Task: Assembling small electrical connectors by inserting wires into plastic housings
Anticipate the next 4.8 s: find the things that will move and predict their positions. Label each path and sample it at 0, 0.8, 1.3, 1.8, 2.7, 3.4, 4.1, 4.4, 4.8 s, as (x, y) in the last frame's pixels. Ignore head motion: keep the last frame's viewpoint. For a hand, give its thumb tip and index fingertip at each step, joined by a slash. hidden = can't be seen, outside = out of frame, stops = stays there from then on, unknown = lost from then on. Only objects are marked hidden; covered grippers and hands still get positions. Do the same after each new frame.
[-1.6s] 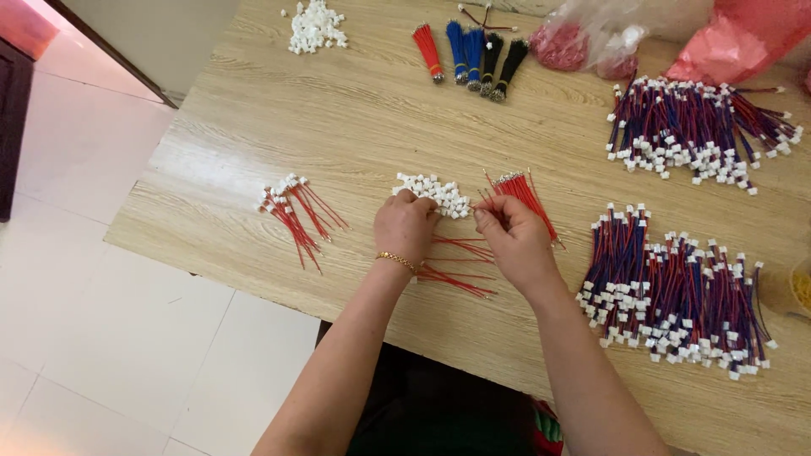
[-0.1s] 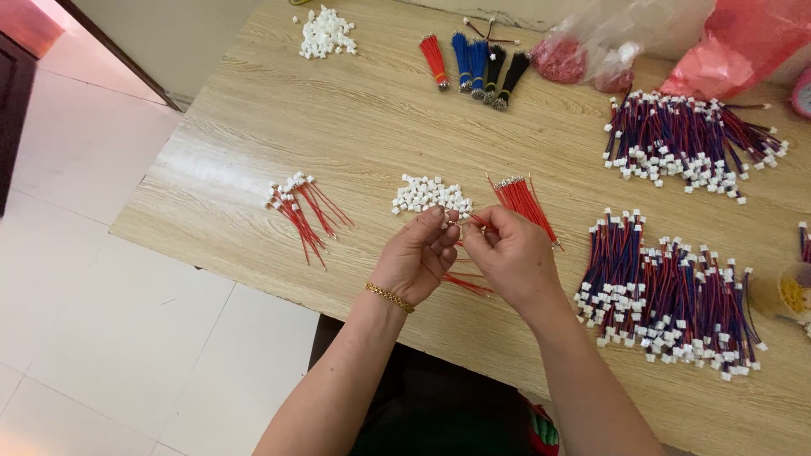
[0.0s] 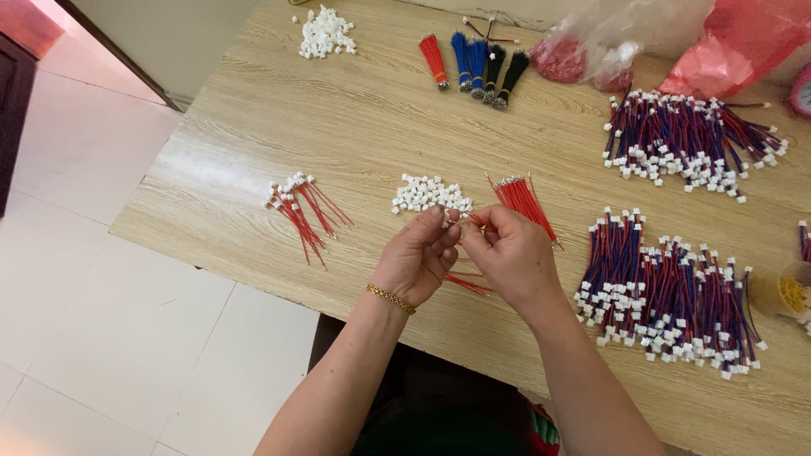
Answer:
few red wires: (475, 222) (475, 222) (471, 220) (444, 239) (463, 224) (465, 225) (470, 223) (472, 229) (476, 230)
white connector housing: (447, 217) (449, 218) (452, 217) (427, 232) hidden hidden hidden hidden hidden
left hand: (441, 211)/(443, 209) (440, 214)/(445, 208) (444, 212)/(447, 209) (405, 209)/(409, 215) (446, 226)/(445, 219) (451, 227)/(454, 223) (443, 226)/(448, 212) (446, 233)/(449, 212) (447, 235)/(450, 220)
right hand: (465, 233)/(467, 233) (466, 228)/(469, 230) (457, 226)/(461, 228) (452, 251)/(450, 250) (459, 231)/(459, 229) (463, 229)/(462, 227) (468, 227)/(467, 233) (466, 231)/(467, 235) (467, 235)/(470, 240)

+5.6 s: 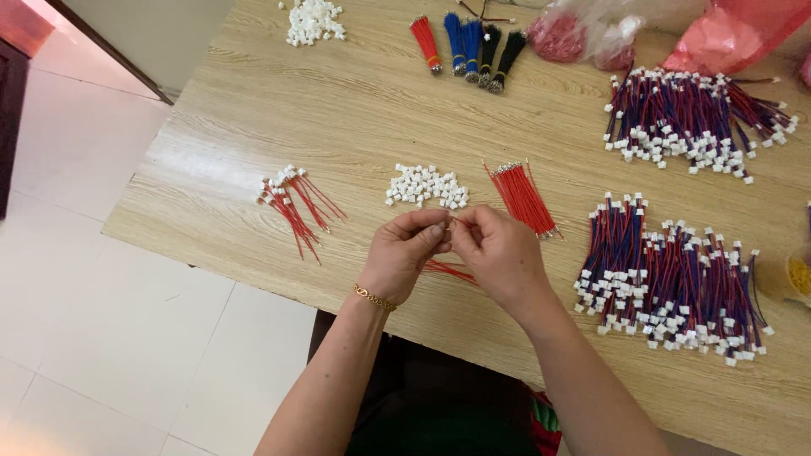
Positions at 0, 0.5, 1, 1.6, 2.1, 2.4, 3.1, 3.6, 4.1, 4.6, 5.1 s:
bunch of red wires with white connectors: (447, 269) (447, 269) (447, 269) (447, 269) (447, 269) (447, 269) (447, 269) (447, 269) (455, 257) (402, 271) (301, 201)
few red wires: (459, 220) (458, 219) (498, 191) (482, 210) (465, 215) (461, 219) (462, 219) (448, 235) hidden hidden hidden
left hand: (442, 229)/(443, 214) (442, 229)/(445, 216) (432, 223)/(437, 219) (422, 215)/(416, 205) (431, 211)/(429, 201) (444, 219)/(440, 202) (445, 226)/(445, 208) (432, 231)/(438, 218) (449, 300)/(453, 236) (399, 265)/(390, 272) (297, 194)/(301, 188)
right hand: (452, 226)/(455, 230) (451, 227)/(450, 228) (504, 200)/(500, 204) (482, 214)/(481, 213) (464, 220)/(463, 216) (464, 222)/(465, 219) (461, 225)/(465, 228) (463, 228)/(463, 223) (501, 221)/(505, 215) (491, 222)/(494, 217) (492, 219)/(492, 215)

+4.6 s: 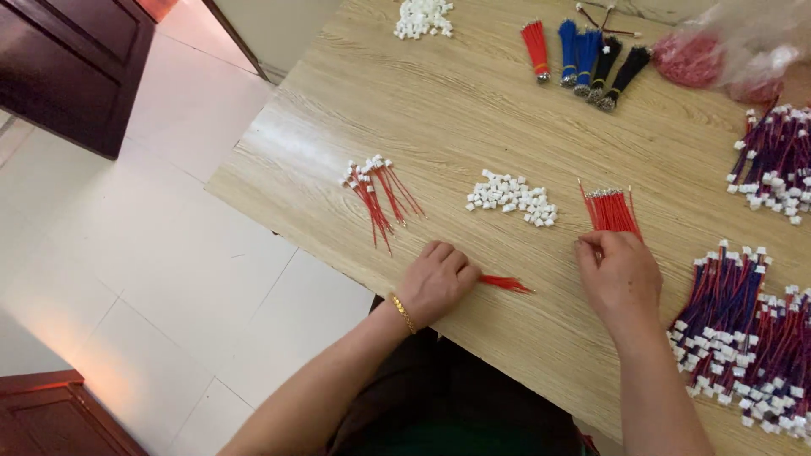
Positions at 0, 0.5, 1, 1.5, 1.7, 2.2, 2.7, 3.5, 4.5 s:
bundle of loose red wires: (613, 215) (613, 215) (613, 215) (613, 215) (613, 215) (609, 196) (611, 196) (601, 184) (630, 211)
pile of white connector housings: (512, 198) (512, 198) (512, 198) (512, 198) (512, 198) (525, 196) (536, 207) (528, 203) (528, 203)
bunch of red wires with white connectors: (490, 280) (391, 190) (380, 170) stops
red wire with white connector: hidden (429, 228) (446, 226) (450, 246) hidden hidden hidden hidden hidden
left hand: (475, 271)/(464, 277) (384, 182)/(390, 176) (433, 228)/(430, 215) (437, 235)/(429, 235) (389, 175)/(388, 175) (516, 213)/(514, 157) (533, 238)/(531, 190) (508, 169)/(517, 134) (488, 236)/(484, 220)
right hand: (582, 245)/(585, 241) (583, 243)/(584, 238) (567, 239)/(569, 233) (568, 241)/(571, 235) (588, 238)/(602, 225) (605, 212)/(622, 188) (612, 202)/(628, 198) (605, 182)/(597, 179) (559, 250)/(558, 249)

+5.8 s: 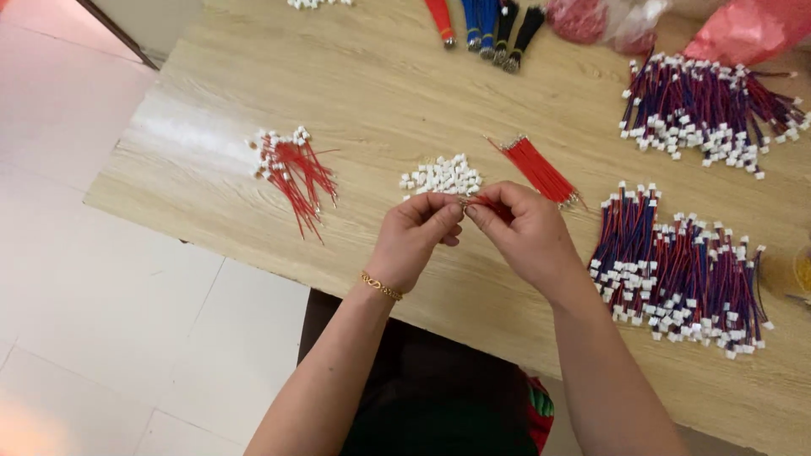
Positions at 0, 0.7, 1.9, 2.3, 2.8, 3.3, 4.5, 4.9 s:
small bunch of red wires: (484, 203) (493, 204) (485, 207) (489, 204) (491, 190) (504, 192) (501, 201) (494, 207)
white connector housing: (461, 203) (453, 207) (460, 203) (465, 199) (438, 206) (442, 246) stops
left hand: (458, 208)/(459, 205) (449, 209)/(457, 200) (449, 202)/(459, 196) (455, 199)/(463, 192) (430, 194)/(437, 188) (442, 213)/(425, 209) (432, 198)/(431, 193) (439, 198)/(443, 188)
right hand: (468, 211)/(472, 204) (476, 209)/(480, 211) (468, 211)/(476, 210) (472, 204)/(480, 206) (482, 195)/(479, 203) (494, 198)/(492, 195) (486, 206)/(482, 200) (476, 212)/(474, 206)

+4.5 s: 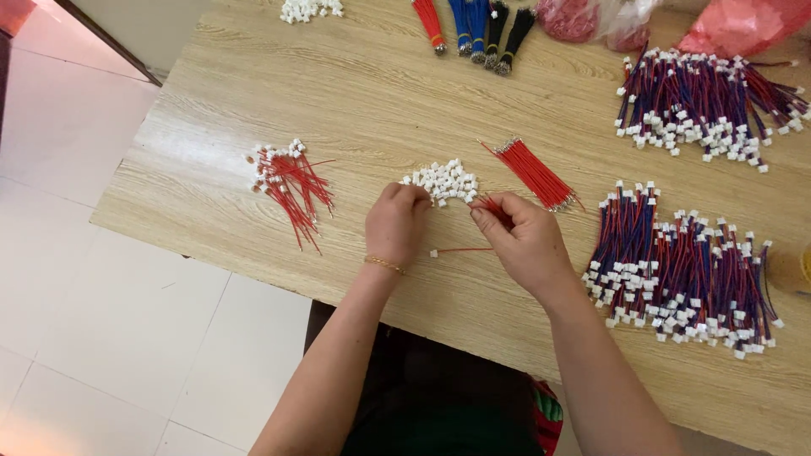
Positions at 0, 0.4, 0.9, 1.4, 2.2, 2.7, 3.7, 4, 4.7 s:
small bunch of red wires: (492, 205) (483, 212) (479, 207) (482, 208) (478, 213) (499, 188) (481, 211) (491, 212) (495, 204)
white connector housing: hidden (439, 205) (439, 202) (451, 204) (458, 216) hidden hidden hidden hidden
left hand: (427, 204)/(425, 199) (431, 204)/(435, 194) (437, 204)/(446, 185) (448, 209)/(450, 192) (455, 220)/(456, 208) (436, 215)/(431, 204) (463, 214)/(463, 209) (462, 214)/(463, 209) (458, 207)/(461, 204)
right hand: (476, 211)/(473, 205) (465, 218)/(464, 212) (462, 217)/(469, 213) (466, 213)/(470, 215) (463, 218)/(470, 221) (496, 197)/(495, 192) (473, 215)/(471, 210) (473, 217)/(474, 206) (472, 211)/(479, 199)

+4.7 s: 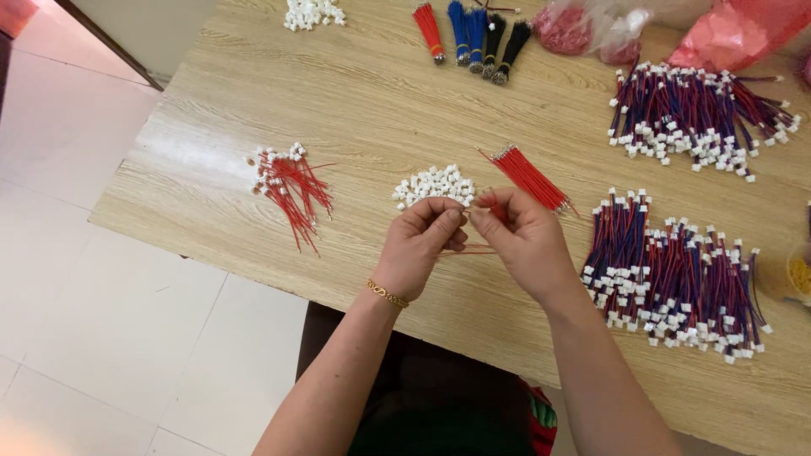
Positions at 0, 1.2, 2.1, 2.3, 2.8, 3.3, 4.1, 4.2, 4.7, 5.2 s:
small bunch of red wires: (493, 208) (488, 213) (500, 206) (520, 195) (493, 204) (483, 221) (475, 227) (475, 227) (469, 226) (502, 202)
white connector housing: (465, 212) (454, 211) (447, 239) stops
white connector housing: hidden hidden hidden hidden hidden (456, 218) (456, 223) (456, 223) (456, 222) (421, 239)
left hand: (456, 211)/(459, 209) (444, 207)/(454, 205) (433, 224)/(427, 219) (410, 221)/(398, 208) (409, 207)/(401, 203) (449, 217)/(457, 209) (446, 220)/(453, 217) (448, 222)/(455, 218) (449, 224)/(454, 222) (417, 226)/(411, 216)
right hand: (470, 215)/(477, 203) (473, 220)/(476, 226) (494, 209)/(487, 220) (509, 197)/(498, 198) (489, 212)/(487, 198) (470, 228)/(469, 226) (468, 236)/(468, 238) (467, 232)/(469, 238) (467, 232)/(466, 237) (494, 208)/(490, 208)

